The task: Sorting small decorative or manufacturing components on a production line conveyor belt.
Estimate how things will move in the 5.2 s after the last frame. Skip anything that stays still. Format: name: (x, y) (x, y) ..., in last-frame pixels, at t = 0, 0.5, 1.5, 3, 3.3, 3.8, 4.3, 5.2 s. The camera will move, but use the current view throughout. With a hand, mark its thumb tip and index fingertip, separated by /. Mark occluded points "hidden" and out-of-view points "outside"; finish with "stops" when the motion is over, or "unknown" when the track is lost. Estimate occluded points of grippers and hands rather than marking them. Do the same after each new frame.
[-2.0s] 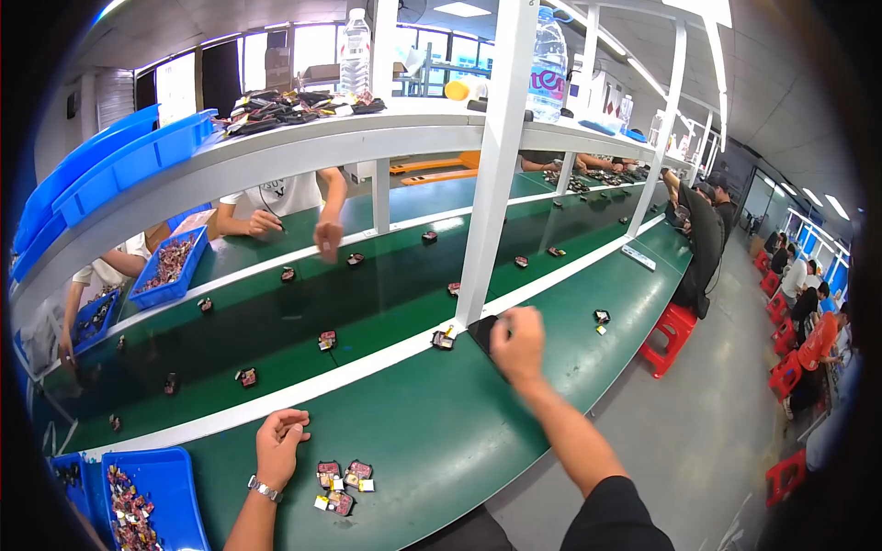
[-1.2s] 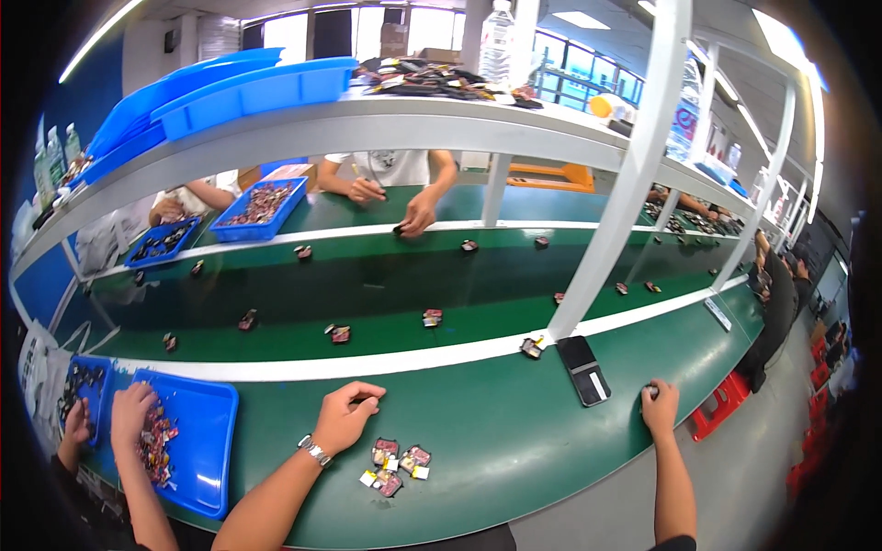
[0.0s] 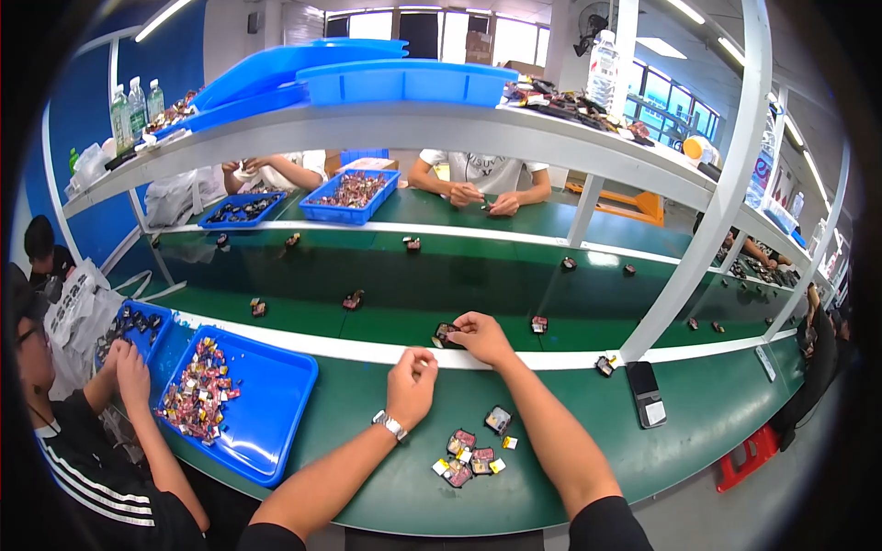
small black module with red circuit board: (446, 335) (450, 377) (451, 368) stops
right hand: (450, 336)/(453, 329) (453, 374)/(455, 365) (448, 381)/(448, 377) (437, 384)/(432, 373) (439, 384)/(434, 372) (437, 386)/(431, 371) (442, 380)/(441, 372) (435, 369)/(436, 360)

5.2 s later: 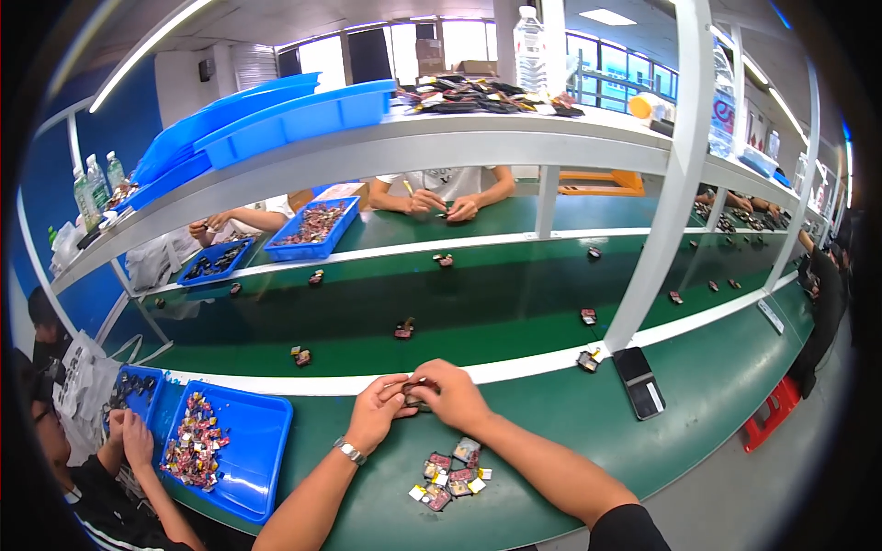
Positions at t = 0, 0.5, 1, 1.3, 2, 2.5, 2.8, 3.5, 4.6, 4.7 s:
small black module with red circuit board: (412, 391) (449, 321) (566, 321) stops
small black module with red circuit board: (405, 329) (405, 329) (394, 357) (394, 417) (407, 408) (408, 410) (412, 407) (412, 402) stops
left hand: (403, 394)/(407, 377) (412, 390)/(416, 377) (386, 375)/(393, 371) (413, 393)/(430, 392) (414, 401)/(423, 385) (415, 409)/(426, 386) (417, 406)/(427, 387) (414, 399)/(423, 387) stops
right hand: (417, 390)/(417, 381) (455, 323)/(468, 315) (424, 363)/(422, 327) (435, 415)/(413, 381) (429, 416)/(424, 407) (428, 409)/(427, 405) (428, 413)/(427, 407) (423, 409)/(420, 399) (425, 401)/(422, 391) (426, 400)/(424, 392)

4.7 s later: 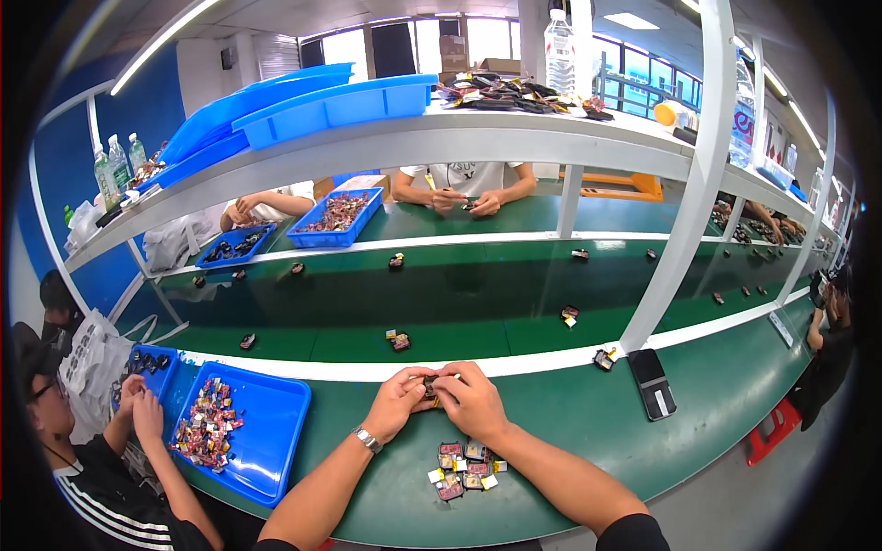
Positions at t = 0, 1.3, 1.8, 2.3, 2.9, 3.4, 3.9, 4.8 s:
small black module with red circuit board: (430, 386) (478, 391) (464, 333) (578, 302) stops
small black module with red circuit board: (400, 340) (400, 340) (400, 340) (425, 337) (418, 408) (425, 395) (429, 395) (436, 394)
left hand: (423, 386)/(431, 373) (427, 388)/(431, 379) (422, 383)/(423, 371) (431, 389)/(435, 385) (429, 388)/(443, 388) (432, 392)/(442, 377) stops
right hand: (439, 391)/(437, 382) (436, 392)/(437, 383) (479, 332)/(478, 327) (440, 345)/(462, 325) (451, 415)/(435, 387) (444, 396)/(444, 383) (450, 400)/(447, 393) (443, 402)/(441, 395)

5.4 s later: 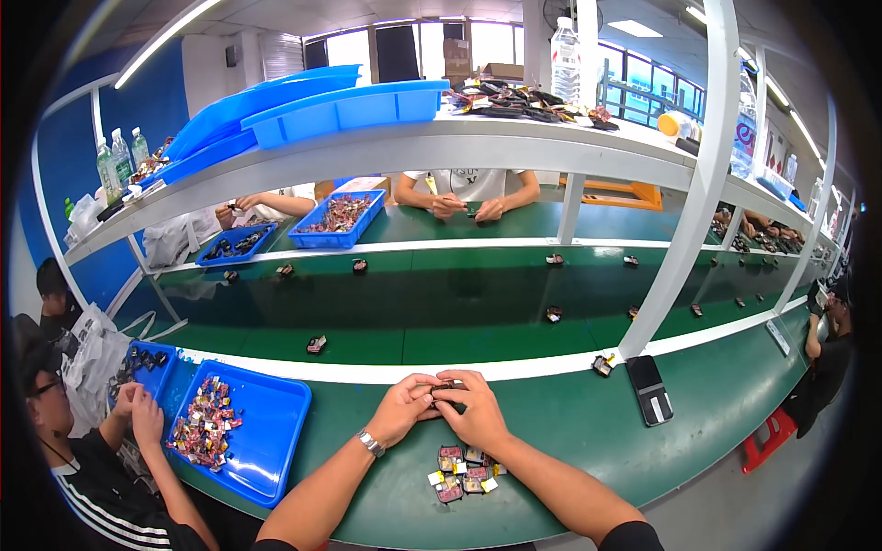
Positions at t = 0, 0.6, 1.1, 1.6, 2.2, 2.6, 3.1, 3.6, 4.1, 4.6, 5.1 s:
small black module with red circuit board: (441, 393) (437, 391) (436, 392) (435, 392) (434, 393) (436, 399) (439, 391) (484, 330) (535, 334) stops
small black module with red circuit board: (317, 344) (317, 344) (317, 344) (317, 344) (317, 344) (317, 344) (317, 344) (317, 344) (323, 357) (386, 387) (460, 385)
left hand: (433, 396)/(437, 382) (430, 395)/(433, 384) (425, 393)/(431, 380) (429, 390)/(435, 378) (432, 392)/(437, 381) (430, 391)/(434, 383) (427, 395)/(428, 379) (474, 443)/(475, 437) (509, 496)/(509, 488) (447, 397)/(444, 391) (432, 389)/(438, 369)
right hand: (441, 403)/(436, 393) (439, 403)/(433, 394) (435, 405)/(429, 392) (445, 395)/(444, 388) (442, 397)/(442, 386) (443, 392)/(444, 381) (443, 387)/(445, 377) (469, 338)/(470, 324) (397, 354)/(377, 346) (454, 391)/(468, 377) (441, 393)/(452, 370)

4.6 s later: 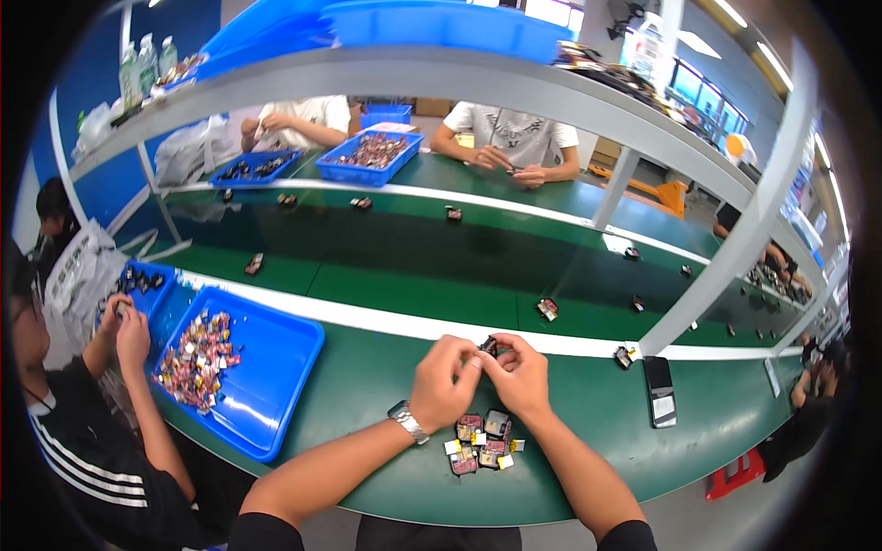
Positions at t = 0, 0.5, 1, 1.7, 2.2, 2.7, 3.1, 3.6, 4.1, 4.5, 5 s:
small black module with red circuit board: (488, 350) (534, 355) (521, 360) (510, 350) (498, 353) (496, 356) (499, 357) (499, 356) (497, 356) (494, 355) (489, 354)
left hand: (474, 361)/(473, 353) (456, 349)/(463, 328) (450, 349)/(461, 336) (455, 348)/(464, 328) (455, 352)/(466, 336) (458, 363)/(470, 341) (455, 358)/(468, 341) (453, 354)/(465, 340) stops
right hand: (479, 355)/(493, 342) (466, 355)/(480, 331) (467, 361)/(471, 341) (477, 358)/(471, 344) (479, 363)/(473, 350) (474, 363)/(473, 357) (470, 369)/(469, 361) (469, 363)/(468, 356) (465, 363)/(464, 353) stops

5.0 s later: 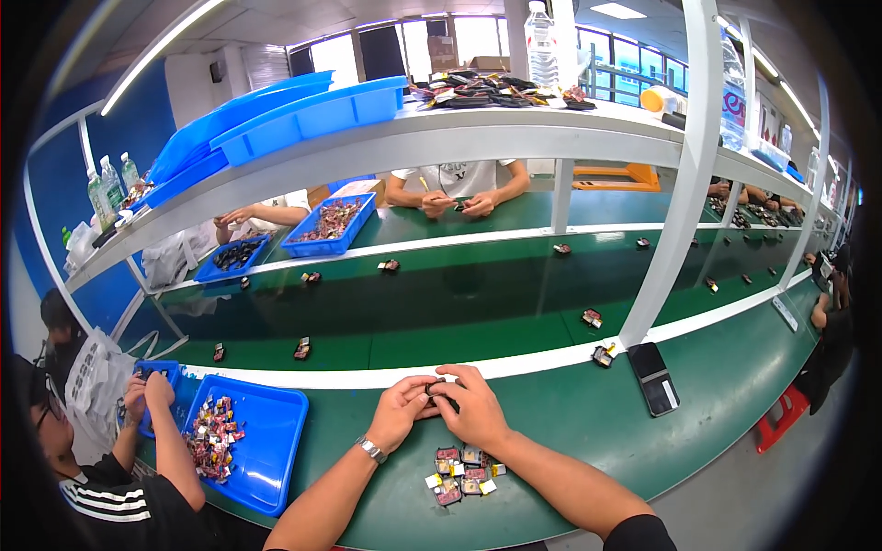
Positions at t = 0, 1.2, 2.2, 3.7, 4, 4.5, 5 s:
small black module with red circuit board: (434, 393) (432, 402) (421, 292) (465, 320) stops
small black module with red circuit board: (302, 349) (302, 349) (302, 349) (429, 391) (428, 394) (430, 396) (436, 400)
right hand: (440, 399)/(435, 390) (442, 395)/(441, 387) (444, 304)/(439, 292) (447, 400)/(432, 384) (448, 400)/(441, 389) (449, 402)/(446, 394) (447, 408)/(445, 402)

